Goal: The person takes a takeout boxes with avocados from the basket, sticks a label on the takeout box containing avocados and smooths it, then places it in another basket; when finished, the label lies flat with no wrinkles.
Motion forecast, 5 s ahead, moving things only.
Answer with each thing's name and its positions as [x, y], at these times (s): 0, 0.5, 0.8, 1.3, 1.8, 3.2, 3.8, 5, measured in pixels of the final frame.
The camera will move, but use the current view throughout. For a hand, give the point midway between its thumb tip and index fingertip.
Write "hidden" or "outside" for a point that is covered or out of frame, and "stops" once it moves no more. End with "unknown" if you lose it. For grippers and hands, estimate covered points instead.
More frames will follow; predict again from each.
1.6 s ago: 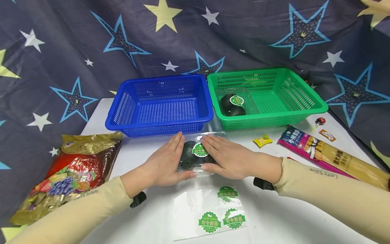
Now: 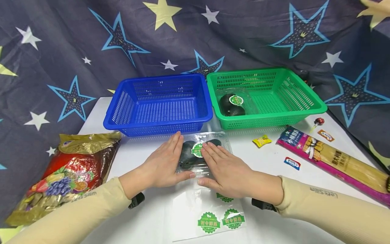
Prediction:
right hand: [205, 166] [212, 165] [203, 162] [196, 163] [211, 171] [207, 165] [224, 152] [235, 146]

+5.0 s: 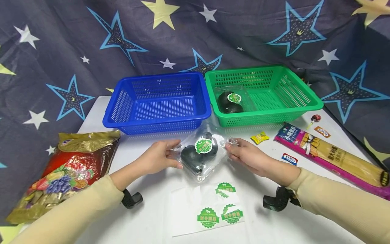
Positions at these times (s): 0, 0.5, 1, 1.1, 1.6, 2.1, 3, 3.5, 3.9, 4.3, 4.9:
clear takeout box of avocados with green label: [202, 151] [205, 153] [207, 153] [208, 153] [210, 153] [210, 152] [222, 153] [227, 153] [251, 150] [283, 110] [278, 79]
left hand: [187, 153] [193, 160] [196, 157] [197, 159] [199, 156] [198, 156] [221, 106] [223, 105] unknown
right hand: [234, 143] [233, 133] [233, 138] [232, 137] [232, 143] [234, 143] [245, 147] [251, 147] [277, 138] [311, 98] [302, 66]

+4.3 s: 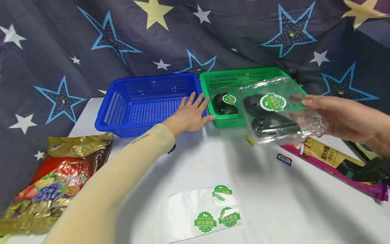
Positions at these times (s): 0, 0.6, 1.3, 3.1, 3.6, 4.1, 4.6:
clear takeout box of avocados with green label: [277, 110] [272, 80] [264, 96] hidden [267, 98] stops
right hand: [304, 99] [295, 68] [279, 84] unknown

